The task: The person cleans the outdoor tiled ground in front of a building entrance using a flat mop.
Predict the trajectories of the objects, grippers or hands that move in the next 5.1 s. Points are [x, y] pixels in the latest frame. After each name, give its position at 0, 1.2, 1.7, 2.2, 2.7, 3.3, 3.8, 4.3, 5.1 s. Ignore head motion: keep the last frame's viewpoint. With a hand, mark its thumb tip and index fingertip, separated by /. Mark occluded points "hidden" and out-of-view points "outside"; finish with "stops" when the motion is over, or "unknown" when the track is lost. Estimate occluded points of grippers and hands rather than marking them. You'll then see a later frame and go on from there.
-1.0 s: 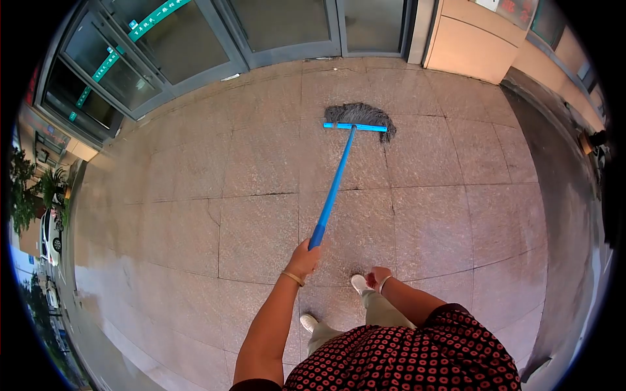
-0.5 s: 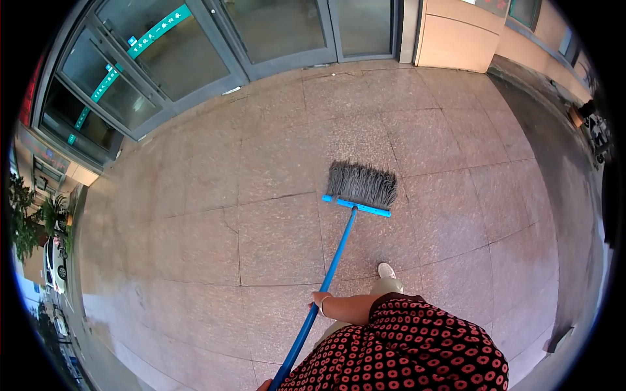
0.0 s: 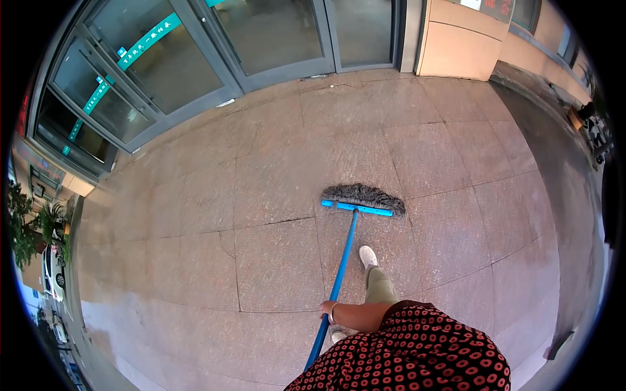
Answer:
blue flat mop with gray strings: [343, 264] [372, 141] [316, 175] [265, 207] [346, 120] [389, 156] [306, 268] [312, 348] outside
left hand: [292, 385]/[292, 379] [339, 226]/[335, 212] unknown
right hand: [323, 294]/[323, 297] [382, 207]/[379, 211] unknown

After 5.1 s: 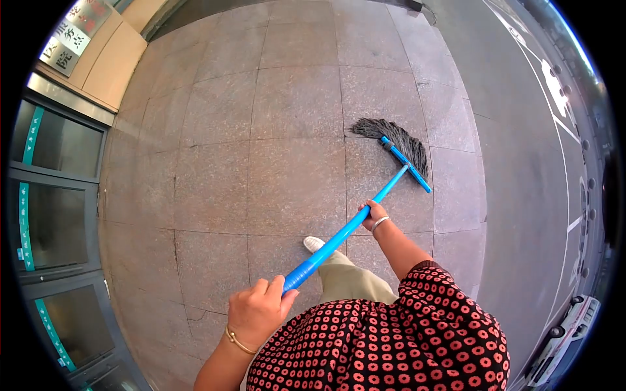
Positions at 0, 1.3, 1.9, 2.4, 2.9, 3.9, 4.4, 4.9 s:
blue flat mop with gray strings: [376, 199] [455, 289] [523, 254] [513, 263] [504, 271] [546, 272] [491, 355] [465, 365]
left hand: [293, 294]/[278, 288] outside [514, 326]/[515, 319] unknown
right hand: [367, 201]/[367, 203] [419, 310]/[418, 312] [495, 250]/[495, 250] unknown

